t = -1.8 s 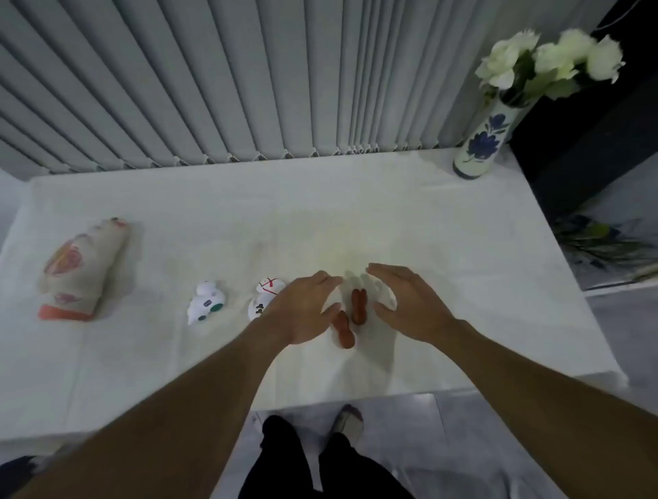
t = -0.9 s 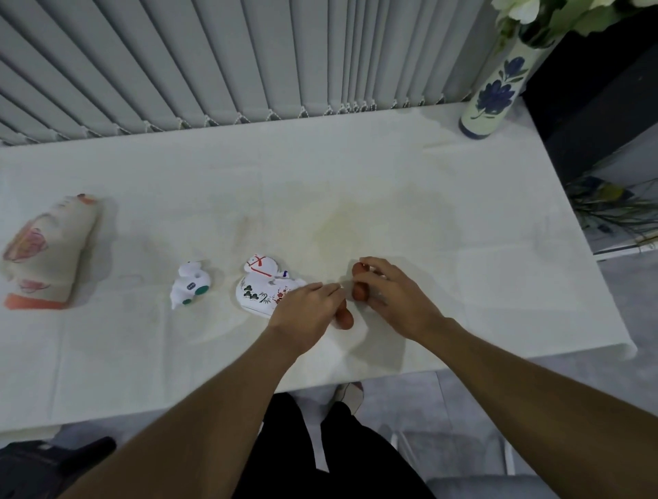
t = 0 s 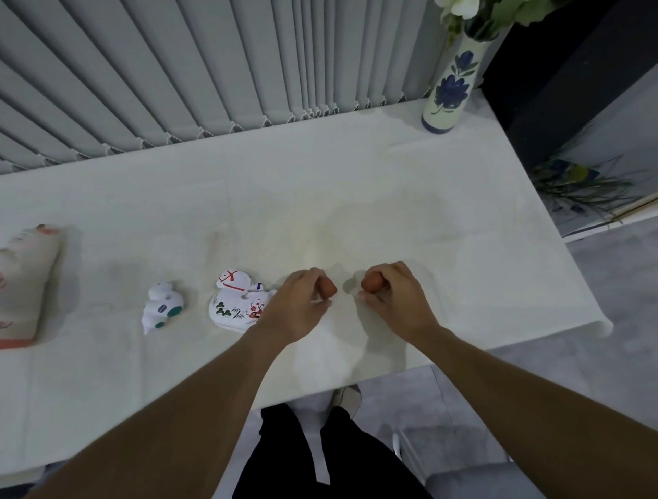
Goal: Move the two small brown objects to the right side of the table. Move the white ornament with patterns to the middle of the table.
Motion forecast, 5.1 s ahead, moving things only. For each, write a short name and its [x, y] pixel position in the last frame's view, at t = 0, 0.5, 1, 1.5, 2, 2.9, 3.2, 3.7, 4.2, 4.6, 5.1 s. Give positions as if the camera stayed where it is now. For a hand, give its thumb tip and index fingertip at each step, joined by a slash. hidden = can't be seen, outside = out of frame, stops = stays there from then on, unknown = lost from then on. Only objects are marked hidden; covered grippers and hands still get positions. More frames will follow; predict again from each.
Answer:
small brown figurine: [326, 287] [347, 280] [364, 279] stops
small brown figurine: [373, 282] [382, 288] [402, 285] stops
white patterned ornament: [237, 301] [237, 301] [237, 301] [237, 301] [237, 301] [245, 297] [248, 270] [262, 267] [276, 257] stops
left hand: [327, 301]/[330, 290] [343, 291]/[349, 285] [355, 290]/[365, 285] [357, 293]/[364, 274] [280, 284]/[272, 254] [258, 278]/[240, 271] [260, 259]/[230, 252] [270, 284]/[261, 266] [283, 276]/[269, 249] [220, 288]/[198, 242] [176, 304]/[158, 295]
right hand: [363, 295]/[367, 284] [384, 296]/[377, 277] [403, 297]/[398, 297] [393, 301]/[406, 270] [315, 292]/[328, 252] [293, 336]/[301, 289] [294, 334]/[302, 288] [294, 334]/[302, 289] [294, 334]/[302, 290] [266, 345]/[267, 303] [221, 354]/[219, 310]

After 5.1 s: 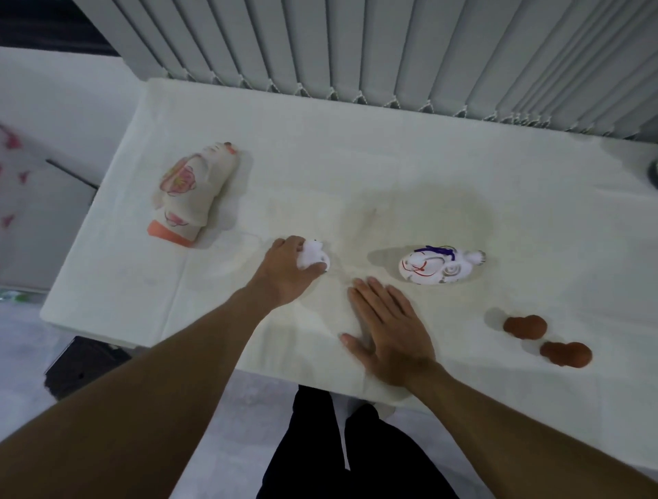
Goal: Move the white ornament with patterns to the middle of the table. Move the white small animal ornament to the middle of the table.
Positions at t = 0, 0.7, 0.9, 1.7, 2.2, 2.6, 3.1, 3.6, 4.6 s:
small white animal ornament: [313, 255] [370, 245] [378, 255] [371, 252] stops
pink doll ornament: [191, 193] [191, 193] [191, 193] [191, 193] [191, 193] [191, 193] [189, 189] [192, 160] [189, 179]
left hand: [324, 266]/[306, 249] [374, 259]/[379, 243] [380, 266]/[387, 252] [359, 270]/[369, 224] [258, 216]/[248, 189] [153, 179]/[139, 177] [167, 173]/[190, 189] [170, 164]/[189, 163] [191, 219]/[194, 180]
right hand: [347, 331]/[356, 288] [390, 347]/[402, 304] [391, 346]/[402, 304] [387, 345]/[400, 303] [302, 300]/[307, 259] [218, 226]/[242, 194] [168, 186]/[201, 191] [181, 189]/[206, 161] [196, 224]/[208, 180]

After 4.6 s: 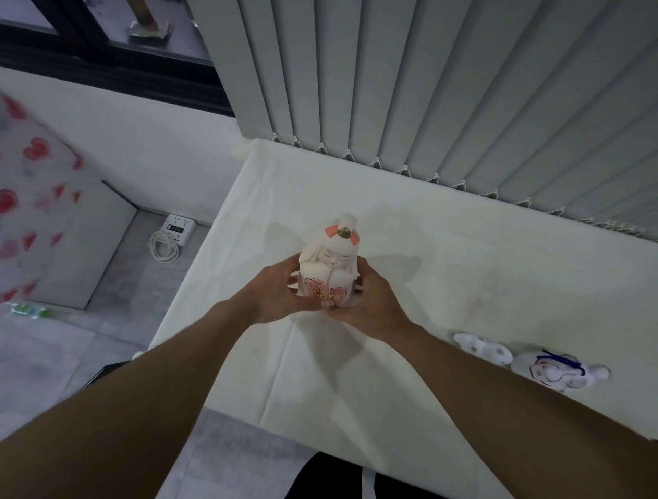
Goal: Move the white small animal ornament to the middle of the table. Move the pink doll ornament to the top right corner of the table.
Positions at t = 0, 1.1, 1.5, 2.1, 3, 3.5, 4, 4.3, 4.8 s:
small brown figurine: [643, 447] [643, 447] [643, 447] [643, 447] [643, 447] [653, 450] outside outside outside
pink doll ornament: [330, 264] outside outside outside stops
left hand: [329, 306]/[326, 261] outside outside outside outside [650, 448]/outside outside outside outside
right hand: [323, 305]/[335, 260] outside outside outside outside outside outside outside outside

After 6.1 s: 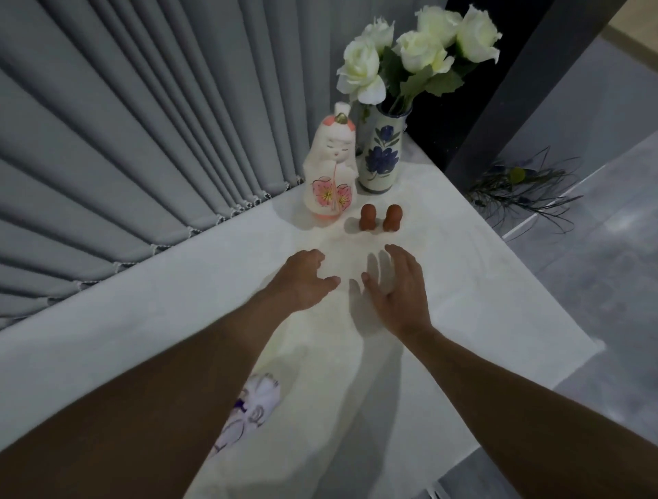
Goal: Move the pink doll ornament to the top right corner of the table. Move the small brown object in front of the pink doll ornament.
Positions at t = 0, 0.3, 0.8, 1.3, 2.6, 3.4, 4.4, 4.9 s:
white patterned ornament: [250, 408] [250, 408] [254, 400] [314, 279] [332, 241] [327, 245] stops
small white animal ornament: [189, 449] [189, 449] [189, 449] [189, 449] [189, 449] [189, 449] [249, 288] [277, 251]
left hand: [341, 277]/[321, 254] [294, 352]/[270, 322] [259, 420]/[245, 397] [317, 300]/[301, 270] [336, 264]/[316, 221] [195, 467]/[189, 401] [244, 301]/[248, 284] [264, 257]/[279, 247]
right hand: [362, 268]/[386, 248] [320, 334]/[340, 305] [318, 364]/[338, 324] [359, 304]/[384, 271] [365, 279]/[391, 247] [246, 392]/[264, 339] [329, 312]/[359, 276] [331, 303]/[358, 269]

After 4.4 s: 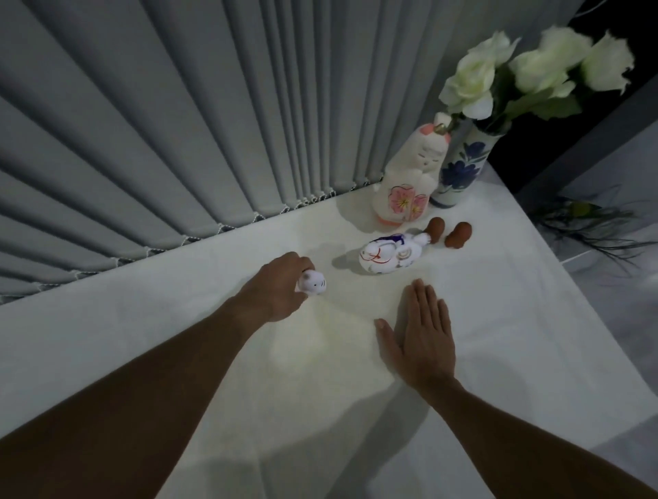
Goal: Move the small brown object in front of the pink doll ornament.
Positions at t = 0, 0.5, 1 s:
small white animal ornament: [311, 282] [337, 251] [338, 249]
left hand: [304, 294]/[309, 278] [325, 254]/[341, 246] [324, 252]/[341, 248]

